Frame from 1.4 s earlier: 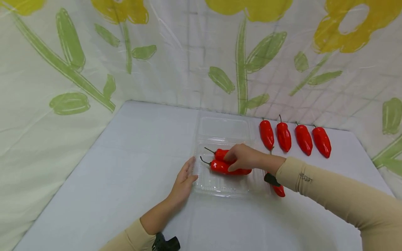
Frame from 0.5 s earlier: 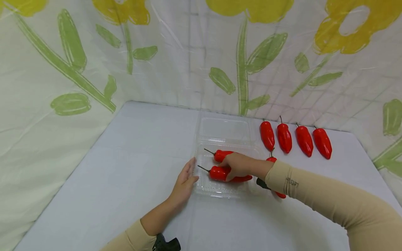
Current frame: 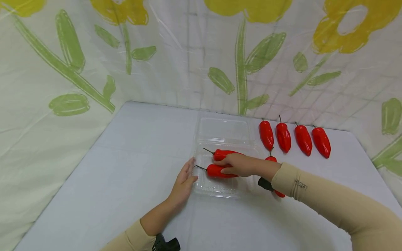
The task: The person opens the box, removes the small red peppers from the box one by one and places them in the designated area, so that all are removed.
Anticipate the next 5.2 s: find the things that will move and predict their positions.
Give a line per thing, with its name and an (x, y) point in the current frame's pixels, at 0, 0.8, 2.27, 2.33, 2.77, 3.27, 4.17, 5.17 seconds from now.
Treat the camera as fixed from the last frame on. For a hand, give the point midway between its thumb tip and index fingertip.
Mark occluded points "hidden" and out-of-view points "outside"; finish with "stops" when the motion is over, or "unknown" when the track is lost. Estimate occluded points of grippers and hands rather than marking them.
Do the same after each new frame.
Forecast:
red pepper: (226, 172) (241, 162) (299, 168) (303, 167) (305, 167) (297, 171) (296, 173) (295, 174)
right hand: (215, 170) (235, 157) (297, 160) (300, 160) (303, 161) (297, 167) stops

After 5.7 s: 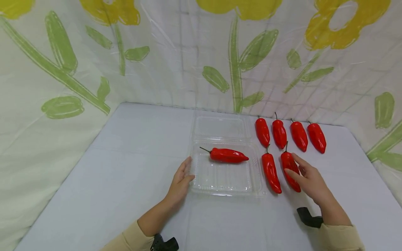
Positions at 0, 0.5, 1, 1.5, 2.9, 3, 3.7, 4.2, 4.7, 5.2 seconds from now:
red pepper: (229, 155) (229, 155) (229, 155) (229, 155) (229, 159) (229, 160) (225, 160) (226, 159) (238, 160) (255, 160)
right hand: (286, 160) (271, 148) (252, 145) (232, 148) (221, 159) (221, 160) (212, 161) (214, 158) (229, 157) (249, 155)

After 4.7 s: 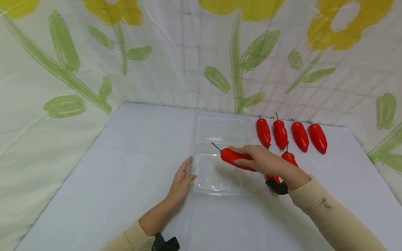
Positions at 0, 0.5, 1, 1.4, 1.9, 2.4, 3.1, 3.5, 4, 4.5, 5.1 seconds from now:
red pepper: (239, 160) (256, 160) (267, 164) (279, 165) (299, 163) (314, 161) (317, 170) (315, 173) stops
right hand: (230, 157) (250, 155) (263, 159) (276, 157) (296, 153) (313, 152) (315, 162) (313, 168) stops

